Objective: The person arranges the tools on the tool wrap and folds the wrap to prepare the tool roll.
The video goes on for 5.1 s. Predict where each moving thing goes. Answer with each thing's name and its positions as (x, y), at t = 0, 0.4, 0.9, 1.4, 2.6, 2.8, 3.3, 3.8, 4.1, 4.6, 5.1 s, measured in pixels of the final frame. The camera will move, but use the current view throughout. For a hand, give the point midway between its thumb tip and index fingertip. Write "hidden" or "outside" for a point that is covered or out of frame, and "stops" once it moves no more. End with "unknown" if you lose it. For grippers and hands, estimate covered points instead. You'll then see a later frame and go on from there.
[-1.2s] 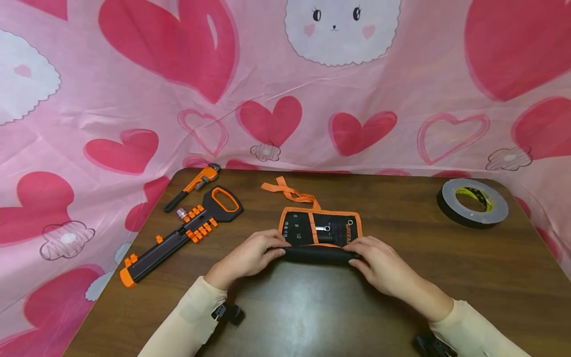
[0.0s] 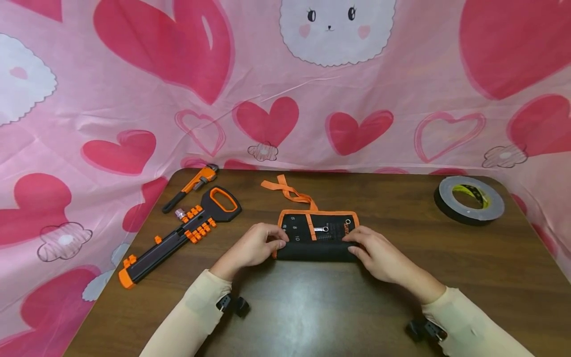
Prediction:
black tool roll with orange trim: (317, 237) (317, 236) (318, 235) (319, 235) (320, 232) (319, 231) (317, 229) stops
left hand: (286, 246) (286, 243) (287, 256) (286, 251) (288, 236) (288, 233) (288, 227) (287, 224) (287, 221) stops
right hand: (346, 248) (346, 244) (345, 241) (345, 239) (347, 241) (348, 239) (348, 234) (347, 230) (349, 226) (348, 223) (347, 221)

